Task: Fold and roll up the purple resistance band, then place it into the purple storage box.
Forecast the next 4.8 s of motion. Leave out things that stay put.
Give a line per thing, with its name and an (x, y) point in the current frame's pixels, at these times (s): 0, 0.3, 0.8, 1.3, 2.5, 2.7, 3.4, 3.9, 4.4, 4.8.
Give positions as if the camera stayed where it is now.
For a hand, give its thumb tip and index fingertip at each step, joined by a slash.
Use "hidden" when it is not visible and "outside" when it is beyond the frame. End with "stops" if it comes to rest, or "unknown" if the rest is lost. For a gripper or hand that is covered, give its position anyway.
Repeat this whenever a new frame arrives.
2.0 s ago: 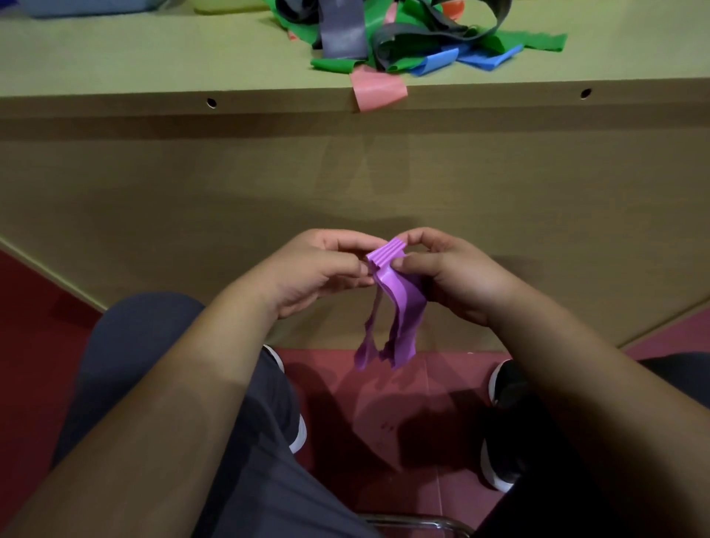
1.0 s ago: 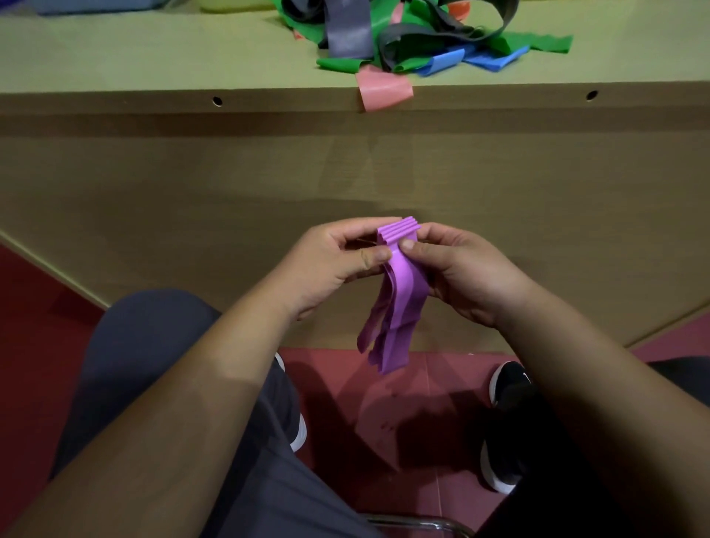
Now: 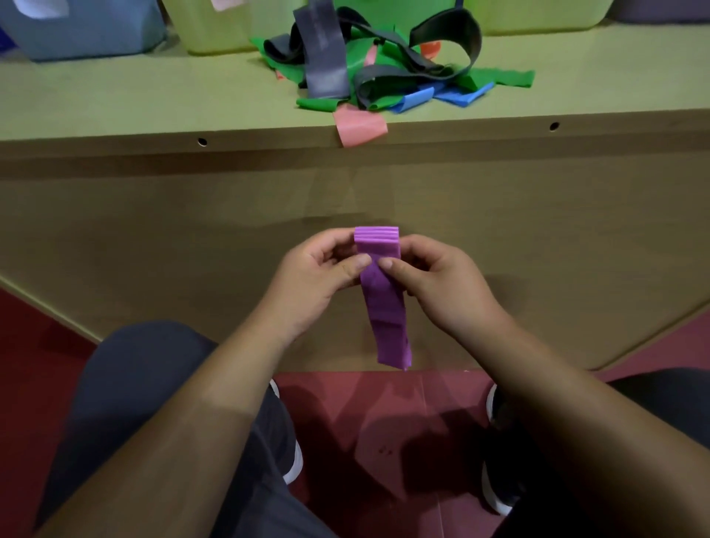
purple resistance band: (384, 293) (386, 292) (393, 285) (391, 288) (402, 274) (409, 261) (408, 277) (399, 281) stops
left hand: (362, 263)/(368, 237) (365, 260)/(373, 234) (374, 255)/(370, 237) (374, 255)/(374, 230) (379, 260)/(382, 245) (386, 268)/(383, 239) (392, 280)/(387, 270) (389, 283)/(382, 277) (381, 273)/(380, 279) (391, 277)/(390, 286)
right hand: (386, 263)/(381, 261) (388, 257)/(381, 248) (395, 250)/(386, 227) (400, 247)/(394, 228) (419, 234)/(411, 213) (423, 232)/(415, 213) (419, 237)/(412, 218) (413, 243)/(406, 224) (418, 234)/(413, 213) (423, 233)/(419, 213)

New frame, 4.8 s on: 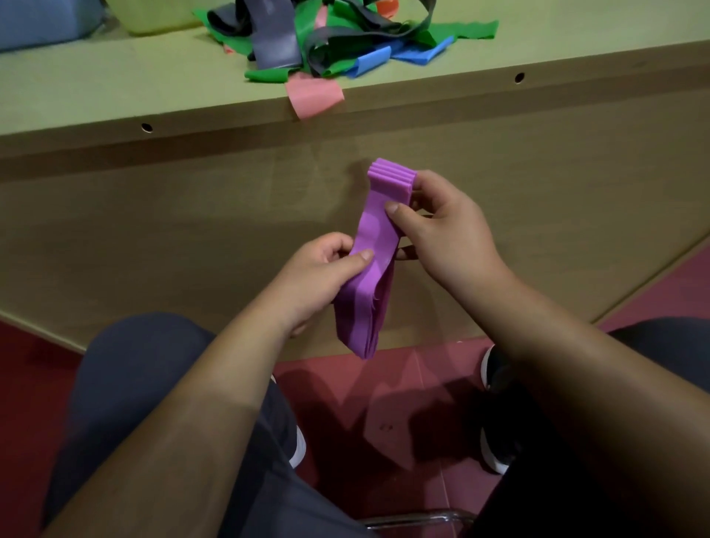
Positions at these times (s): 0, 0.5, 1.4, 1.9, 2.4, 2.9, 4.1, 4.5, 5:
purple resistance band: (373, 257) (380, 243) (383, 236) (386, 238) (385, 235) (392, 236) (395, 236) (395, 229) (395, 230)
left hand: (367, 254)/(367, 263) (369, 251)/(362, 241) (370, 244)/(367, 246) (370, 251)/(381, 248) (372, 247)/(378, 244) (378, 247)/(387, 250) (385, 254)/(379, 254) (392, 261)/(377, 234) (387, 263)/(388, 245)
right hand: (394, 205)/(388, 184) (408, 198)/(402, 180) (405, 194)/(399, 175) (403, 196)/(395, 176) (407, 193)/(398, 173) (412, 187)/(404, 163) stops

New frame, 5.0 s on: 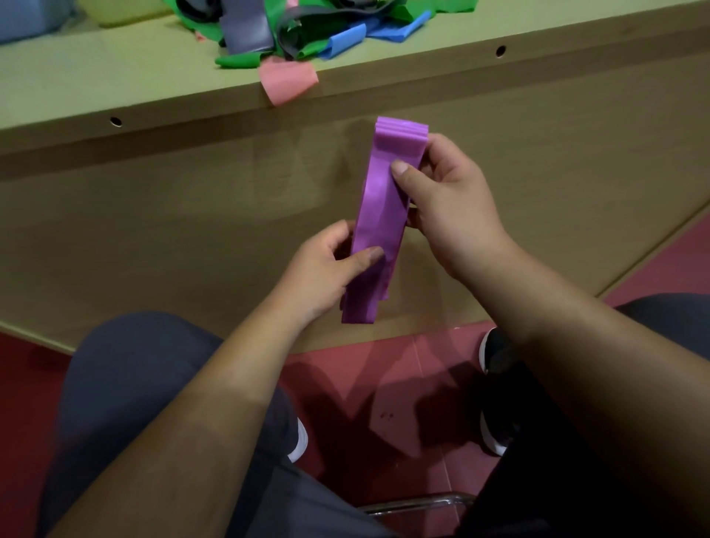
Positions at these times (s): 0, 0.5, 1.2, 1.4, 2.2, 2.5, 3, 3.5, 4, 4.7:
purple resistance band: (380, 217) (380, 219) (379, 219) (383, 227) (386, 235) (378, 220) (373, 266) (368, 272) (368, 259) (364, 262)
left hand: (375, 251)/(375, 233) (378, 256)/(368, 249) (379, 253)/(350, 266) (384, 255)/(369, 261) (377, 244)/(375, 254) (352, 202)/(350, 180) (352, 213)/(352, 205) (354, 229)/(349, 210) (343, 214)/(348, 211) (351, 223)/(351, 215)
right hand: (398, 171)/(390, 151) (397, 172)/(389, 151) (392, 180)/(383, 162) (393, 177)/(387, 159) (395, 184)/(386, 160) (383, 198)/(373, 175) (370, 218)/(364, 215) (361, 211)/(358, 222) (365, 210)/(359, 201) (372, 211)/(365, 215)

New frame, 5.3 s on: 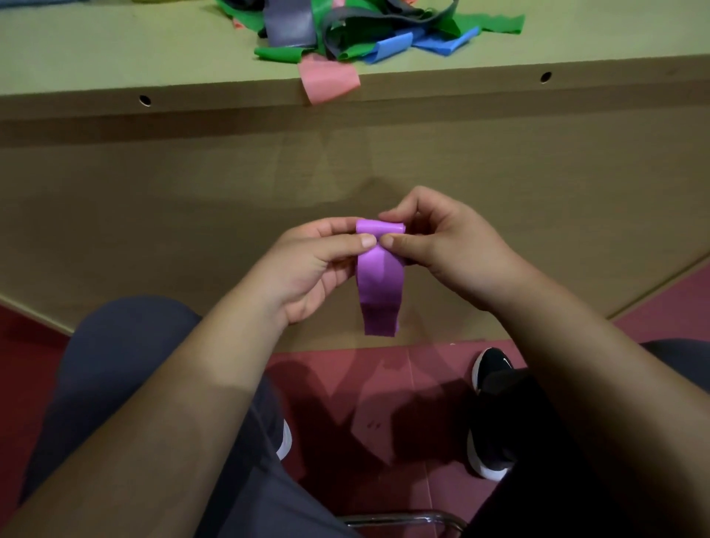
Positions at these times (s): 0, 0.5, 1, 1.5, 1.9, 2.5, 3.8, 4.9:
purple resistance band: (380, 272) (376, 281) (368, 276) (381, 263) (373, 265) (383, 261) (369, 255) (377, 245)
left hand: (369, 248)/(374, 232) (371, 239)/(365, 230) (361, 237)/(357, 223) (365, 222)/(364, 221) (367, 235)/(369, 218) (376, 245)/(378, 226) (361, 230)/(363, 210) (373, 253)/(377, 227)
right hand: (384, 242)/(389, 230) (385, 253)/(391, 237) (382, 236)/(377, 221) (389, 226)/(387, 207) (385, 233)/(387, 204) (387, 234)/(396, 207) (383, 228)/(378, 207) (393, 221)/(390, 197)

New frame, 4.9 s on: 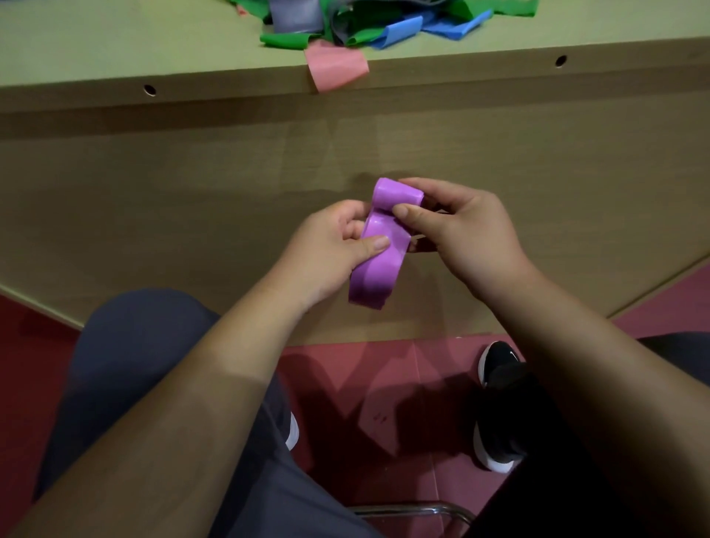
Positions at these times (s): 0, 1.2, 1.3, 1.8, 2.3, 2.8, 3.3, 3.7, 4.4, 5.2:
purple resistance band: (385, 237) (379, 244) (377, 260) (374, 244) (386, 226) (392, 232) (393, 241) (402, 223) (395, 252) (384, 223)
left hand: (381, 245)/(384, 218) (401, 239)/(392, 222) (389, 223)/(388, 220) (374, 213)/(371, 190) (360, 212)/(372, 199) (371, 226)/(376, 209) (383, 245)/(390, 202) (390, 239)/(386, 218) (381, 236)/(388, 221) (377, 223)/(372, 188)
right hand: (402, 212)/(398, 187) (397, 225)/(396, 199) (398, 226)/(396, 199) (396, 216)/(389, 189) (410, 206)/(407, 179) (408, 201)/(402, 187) (400, 222)/(411, 191) (413, 195)/(411, 200) (399, 229)/(411, 202) (392, 222)/(393, 195)

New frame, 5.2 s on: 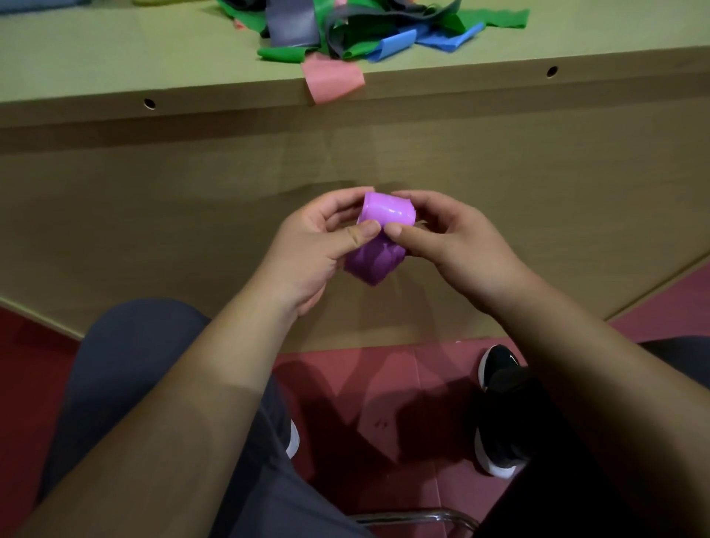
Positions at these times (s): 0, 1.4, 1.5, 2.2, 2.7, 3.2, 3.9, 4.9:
purple resistance band: (382, 231) (384, 221) (387, 222) (379, 242) (378, 247) (384, 247) (392, 246) (385, 239)
left hand: (375, 231)/(369, 196) (365, 234)/(357, 234) (370, 238)/(363, 236) (392, 254)/(380, 216) (374, 266)/(388, 234) (379, 256)/(379, 221) (403, 265)/(408, 227) (377, 252)/(370, 221)
right hand: (390, 229)/(391, 202) (406, 233)/(392, 201) (402, 228)/(392, 206) (404, 238)/(404, 203) (400, 254)/(397, 216) (393, 232)/(400, 214) (391, 236)/(409, 226) (404, 239)/(393, 210)

